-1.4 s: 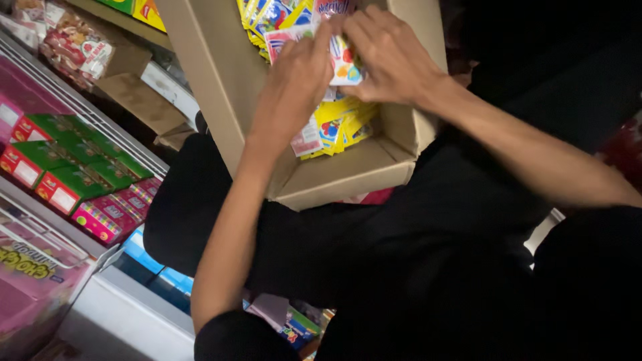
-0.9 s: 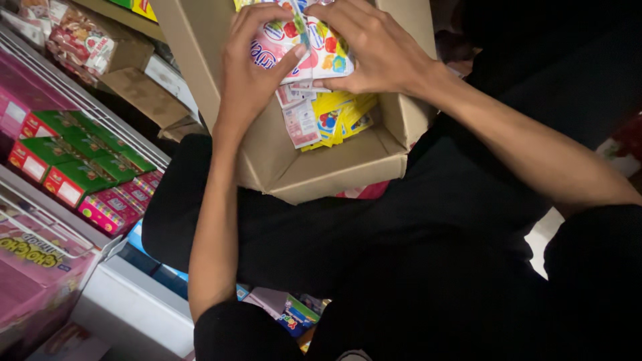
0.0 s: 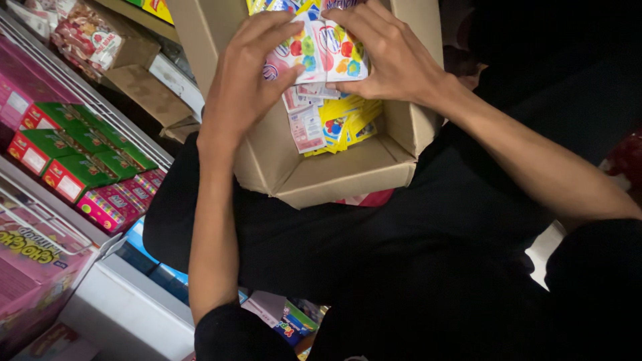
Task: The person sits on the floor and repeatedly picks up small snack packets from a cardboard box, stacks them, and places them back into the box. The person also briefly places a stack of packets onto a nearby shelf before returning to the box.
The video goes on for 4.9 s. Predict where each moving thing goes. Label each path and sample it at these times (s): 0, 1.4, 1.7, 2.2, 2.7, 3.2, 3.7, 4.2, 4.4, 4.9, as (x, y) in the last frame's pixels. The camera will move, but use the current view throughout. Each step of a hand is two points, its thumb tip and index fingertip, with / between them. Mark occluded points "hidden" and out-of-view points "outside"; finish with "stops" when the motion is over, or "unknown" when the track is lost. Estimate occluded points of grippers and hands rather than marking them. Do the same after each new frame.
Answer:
stack of pink Nutrijell packets: (323, 52) (330, 72) (336, 62) (331, 61) (343, 131) (341, 136) (337, 120) (357, 88) (358, 64) outside
left hand: (300, 72)/(297, 26) (334, 84)/(330, 44) (327, 80)/(321, 39) (333, 71)/(325, 38) (316, 92)/(319, 79) (338, 102)/(342, 88) (323, 69)/(326, 40) (272, 65)/(263, 21) (269, 66)/(267, 19) (309, 82)/(319, 40)
right hand: (338, 86)/(330, 15) (347, 100)/(330, 34) (352, 98)/(345, 25) (352, 91)/(348, 28) (372, 144)/(342, 104) (372, 126)/(336, 105) (368, 134)/(335, 87) (374, 121)/(351, 57) (377, 107)/(371, 35) (391, 21)/outside

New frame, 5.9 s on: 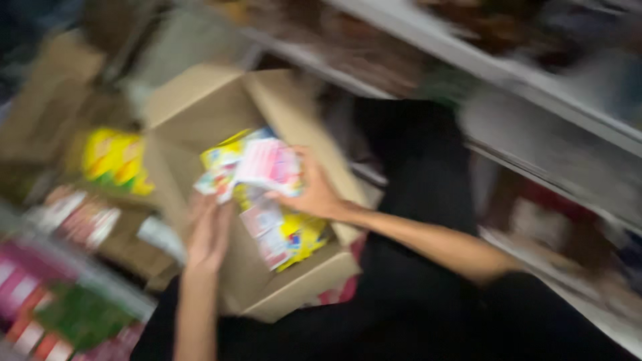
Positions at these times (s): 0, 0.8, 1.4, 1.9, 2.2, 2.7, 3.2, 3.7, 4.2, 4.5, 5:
stack of pink Nutrijell packets: (271, 166) (276, 181) (274, 177) (275, 177) (275, 180) (262, 179) (317, 192) (330, 195) (318, 184) (327, 191) (340, 194)
left hand: (213, 195)/(209, 178) (248, 191)/(239, 168) (275, 192)/(271, 176) (276, 198)/(276, 183) (275, 201)/(276, 190) (270, 210)/(271, 188) (291, 191)/(271, 158) (326, 184)/(327, 169) (312, 192)/(316, 173) (326, 212)/(317, 161) (344, 205)/(332, 161)
right hand: (268, 196)/(285, 147) (277, 208)/(282, 162) (279, 200)/(279, 152) (280, 203)/(284, 149) (280, 206)/(288, 144) (276, 208)/(275, 157) (325, 222)/(314, 188) (339, 229)/(336, 185) (344, 219)/(343, 183) (343, 218)/(347, 180) (348, 213)/(348, 172)

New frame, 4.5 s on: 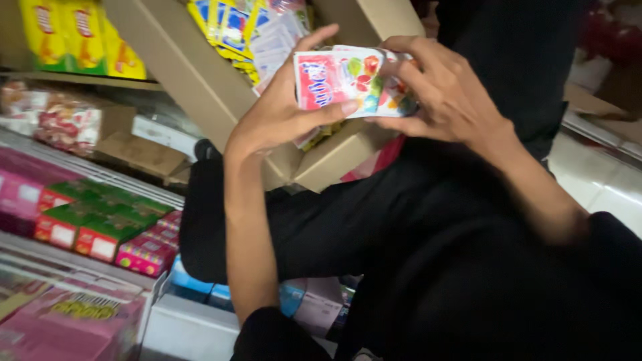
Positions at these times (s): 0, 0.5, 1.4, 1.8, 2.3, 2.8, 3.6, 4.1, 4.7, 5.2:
stack of pink Nutrijell packets: (353, 82) (368, 84) (355, 78) (355, 75) (341, 105) (346, 100) (353, 92) (347, 88) (345, 80) (349, 80)
left hand: (355, 112)/(335, 35) (373, 100)/(354, 34) unknown
right hand: (374, 118)/(383, 63) (378, 111)/(382, 51) (364, 108)/(385, 50) (361, 103)/(376, 50) (354, 126)/(354, 77) (352, 123)/(373, 68) (358, 121)/(382, 62) (355, 113)/(370, 52) (357, 106)/(370, 49) (355, 106)/(371, 48)

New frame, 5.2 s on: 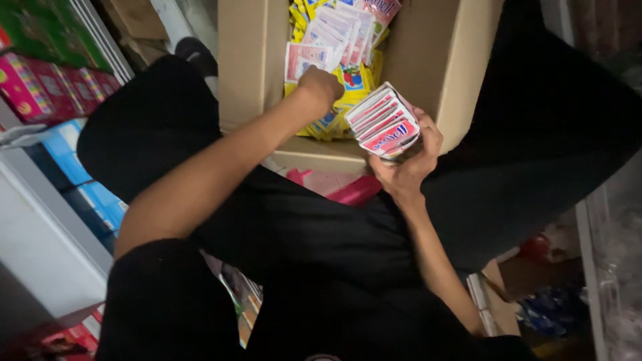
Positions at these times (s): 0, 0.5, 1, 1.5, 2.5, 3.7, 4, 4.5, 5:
stack of pink Nutrijell packets: (383, 122) (382, 120) (379, 130) (460, 169) outside outside outside hidden hidden
left hand: (323, 100)/(327, 98) (328, 91)/(336, 75) (312, 45)/outside (403, 165)/(410, 130) outside outside outside (435, 316)/(434, 226) (440, 309)/(411, 212)
right hand: (367, 142)/(422, 121) (367, 142)/(419, 118) (366, 147)/(416, 124) (425, 184)/(478, 152) outside outside outside (485, 308)/(488, 201) (398, 326)/(382, 243)

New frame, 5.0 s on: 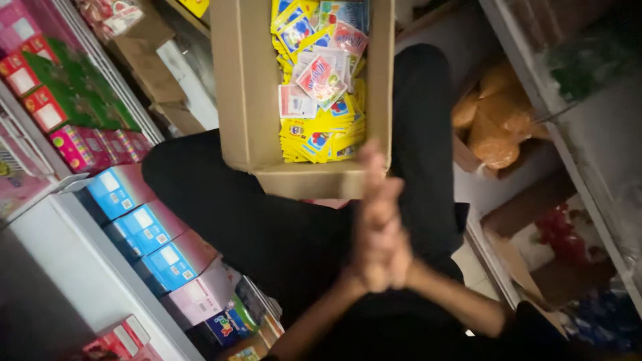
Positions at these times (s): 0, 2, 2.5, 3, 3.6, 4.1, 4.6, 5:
bunch of pink and white Nutrijell packets: (321, 76) hidden (321, 45) (326, 46) (321, 61) (311, 55) (311, 57) (305, 61)
open cardboard box: (309, 85) (316, 84) (315, 60) (318, 62) (317, 44) stops
right hand: (368, 229)/(355, 172) (334, 185)/(331, 149) (334, 190)/(329, 148) (330, 189)/(334, 152) (323, 161)/(334, 130) (327, 2)/(360, 5) (326, 38)/(345, 36) (301, 62)/(318, 43)

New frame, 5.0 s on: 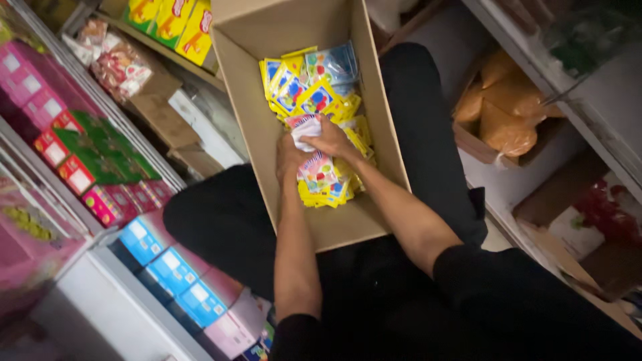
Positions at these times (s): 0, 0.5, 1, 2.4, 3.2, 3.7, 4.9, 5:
bunch of pink and white Nutrijell packets: (308, 138) (313, 138) (310, 129) (320, 145) (315, 150) (302, 161) (375, 179) (375, 176)
left hand: (317, 152)/(303, 132) (318, 146)/(299, 125) (311, 126)/(274, 116) (309, 147)/(302, 117) (305, 143)/(298, 120) (282, 134)/(282, 115) (354, 173)/(363, 172) (352, 173)/(356, 173)
right hand: (304, 140)/(315, 119) (316, 157)/(317, 117) (314, 122)/(322, 93) (315, 145)/(322, 136) (302, 116)/(309, 97) (298, 140)/(305, 137) (396, 180)/(403, 152) (394, 177)/(400, 150)

